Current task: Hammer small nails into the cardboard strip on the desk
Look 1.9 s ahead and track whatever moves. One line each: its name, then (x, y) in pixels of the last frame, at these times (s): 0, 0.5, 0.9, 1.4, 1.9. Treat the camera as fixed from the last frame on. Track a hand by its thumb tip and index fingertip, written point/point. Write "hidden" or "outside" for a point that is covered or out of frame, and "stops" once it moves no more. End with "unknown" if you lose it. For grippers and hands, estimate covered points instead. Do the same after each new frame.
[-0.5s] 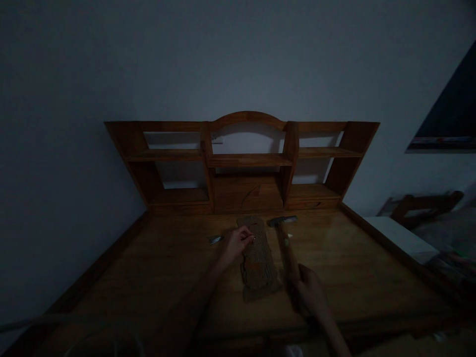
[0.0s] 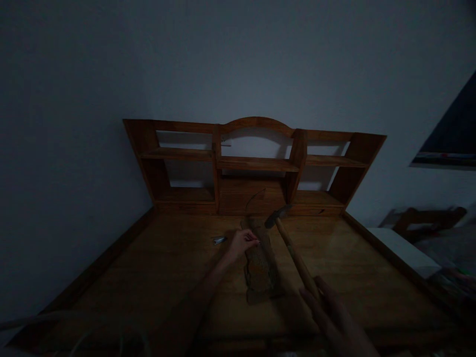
wooden-handled hammer: (295, 257) (282, 266) stops
right hand: (308, 300)/(306, 285) (299, 304)/(296, 288) (300, 303)/(296, 288) (298, 299)/(296, 285) (297, 299)/(294, 286)

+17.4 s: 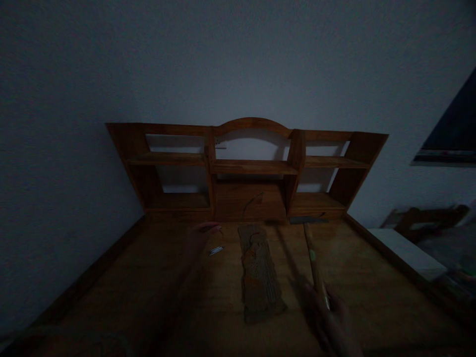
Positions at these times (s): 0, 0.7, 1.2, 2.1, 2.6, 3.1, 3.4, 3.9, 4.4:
small metal nail: (220, 230) (257, 256) (256, 257) (258, 258) stops
left hand: (220, 227)/(219, 226) (255, 256)/(257, 258) (257, 258)/(257, 261) (256, 257)/(252, 263) (259, 260)/(259, 262) stops

